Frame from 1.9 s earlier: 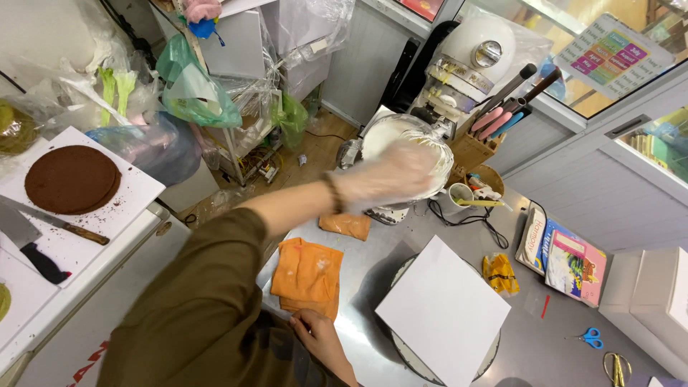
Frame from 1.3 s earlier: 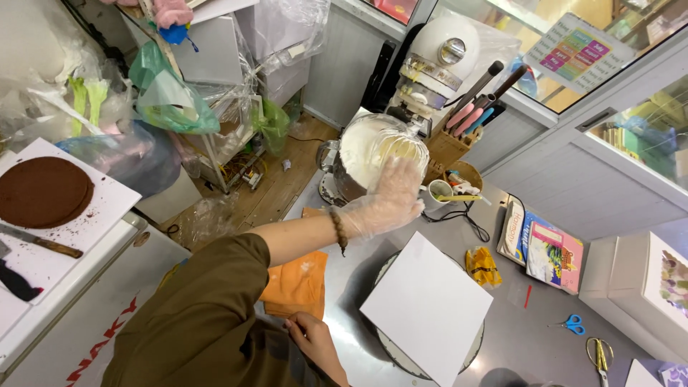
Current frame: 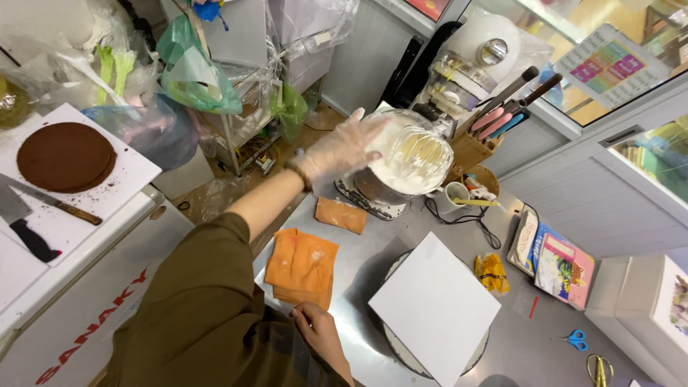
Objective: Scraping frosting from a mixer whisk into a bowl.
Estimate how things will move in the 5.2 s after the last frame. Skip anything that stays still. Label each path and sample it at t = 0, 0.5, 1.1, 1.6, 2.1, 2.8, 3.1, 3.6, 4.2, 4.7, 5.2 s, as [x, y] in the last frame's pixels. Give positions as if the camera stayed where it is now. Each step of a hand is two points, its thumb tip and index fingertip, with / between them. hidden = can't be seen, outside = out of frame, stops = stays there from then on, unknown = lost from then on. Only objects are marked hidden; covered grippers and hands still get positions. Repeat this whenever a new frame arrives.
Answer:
steel mixing bowl with handle: [401, 159] [401, 159] [401, 159] [387, 167] [387, 182] [390, 180] [390, 173] [399, 166] [379, 192] [370, 186] [351, 215]
wire mixer whisk: [423, 152] [423, 152] [423, 152] [423, 152] [423, 152] [423, 152] [423, 152] [423, 152] [423, 152] [395, 176] [375, 211]
left hand: [386, 161]/[393, 118] [345, 123]/[352, 104] [251, 60]/[295, 82] [301, 49]/[339, 78] [377, 131]/[386, 127] [411, 130]/[416, 138] [441, 148]/[444, 157] [446, 205]/[464, 194] [365, 133]/[375, 124] [410, 138]/[402, 137] [388, 190]/[386, 179]
right hand: [295, 313]/[296, 315] [293, 297]/[295, 300] [319, 156]/[334, 152] [334, 171]/[333, 179] [347, 209]/[346, 214] [350, 212]/[345, 218] [350, 211]/[346, 217] [360, 197]/[361, 203] [343, 219]/[337, 223] [341, 220]/[336, 232] [321, 256]/[315, 271]

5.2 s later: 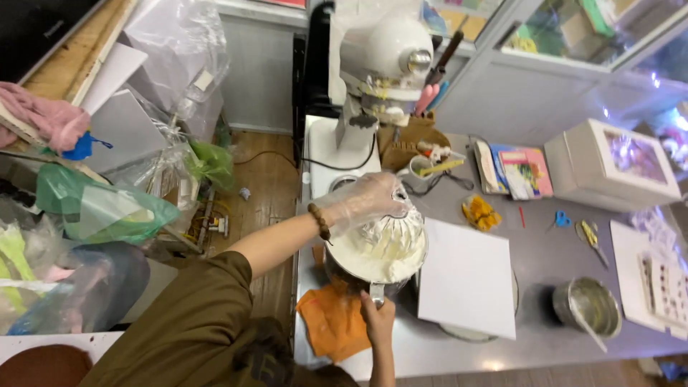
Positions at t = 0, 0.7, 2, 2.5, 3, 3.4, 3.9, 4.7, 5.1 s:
steel mixing bowl with handle: [375, 246] outside [640, 360] [683, 378] stops
wire mixer whisk: [389, 228] outside [640, 334] [593, 302] [602, 305] [606, 304] [608, 299] stops
white spatula: [586, 325] [586, 325] hidden [593, 315] [658, 331] [649, 330] [646, 343] [663, 351] [656, 346]
left hand: [404, 212]/[394, 202] outside/[519, 356] outside [669, 293]/[648, 291] [684, 303]/[666, 295] [676, 299]/[673, 294] outside/[677, 296] outside/[679, 292] outside
right hand: [366, 294]/[368, 309] outside [592, 386]/[589, 380] [613, 339]/[602, 324] outside outside outside outside outside

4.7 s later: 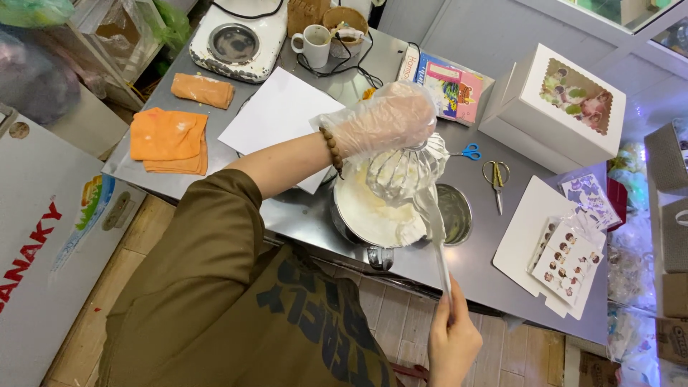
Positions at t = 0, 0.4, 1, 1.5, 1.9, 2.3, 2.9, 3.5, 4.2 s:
wire mixer whisk: [404, 167] [396, 162] [398, 160] [398, 149] [407, 160] [411, 165] [411, 153] [410, 169] [397, 158]
white spatula: [437, 232] [437, 229] [425, 230] [413, 268] [448, 226] [426, 230] [423, 253] [433, 216] [448, 268]
left hand: [425, 129]/[410, 123] [434, 141]/[421, 128] [433, 135]/[420, 123] [430, 107]/[416, 100] [440, 133]/[431, 114] [442, 127]/[428, 119] [433, 114]/[421, 103] [444, 142]/[429, 127] [417, 131]/[424, 122]
right hand: [445, 296]/[453, 277] [440, 281]/[445, 270] [427, 292]/[436, 274] [422, 321]/[423, 299] [437, 285]/[454, 267] [428, 287]/[437, 268] [425, 302]/[429, 281] [426, 268]/[438, 247] [468, 313]/[464, 303]

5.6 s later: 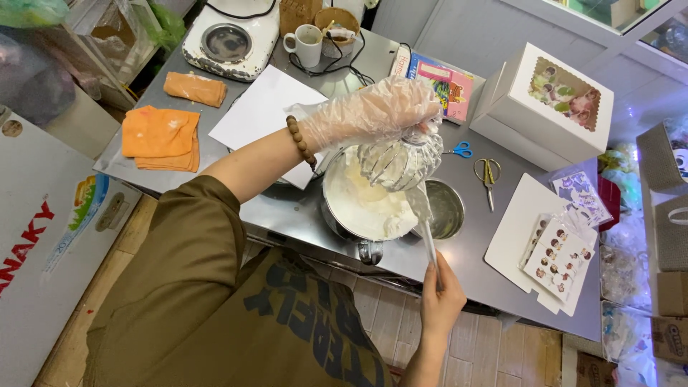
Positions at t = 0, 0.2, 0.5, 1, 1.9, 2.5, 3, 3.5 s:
wire mixer whisk: [400, 156] [399, 154] [396, 153] [395, 152] [391, 157] [397, 155] [386, 146] [399, 148]
white spatula: [425, 221] [433, 236] [418, 219] [428, 232] [436, 216] [411, 233] [416, 258] [442, 216]
left hand: [421, 129]/[424, 114] [423, 125]/[420, 110] [430, 132]/[422, 108] [428, 121]/[413, 105] [425, 121]/[416, 110] [413, 107]/[405, 94] [402, 110]/[409, 103] [407, 126]/[424, 116]
right hand: [431, 265]/[438, 252] [438, 285]/[445, 273] [426, 275]/[433, 257] [436, 289]/[443, 272] [450, 273]/[456, 257] [423, 280]/[426, 263] [428, 308]/[430, 291] [447, 276]/[455, 258]

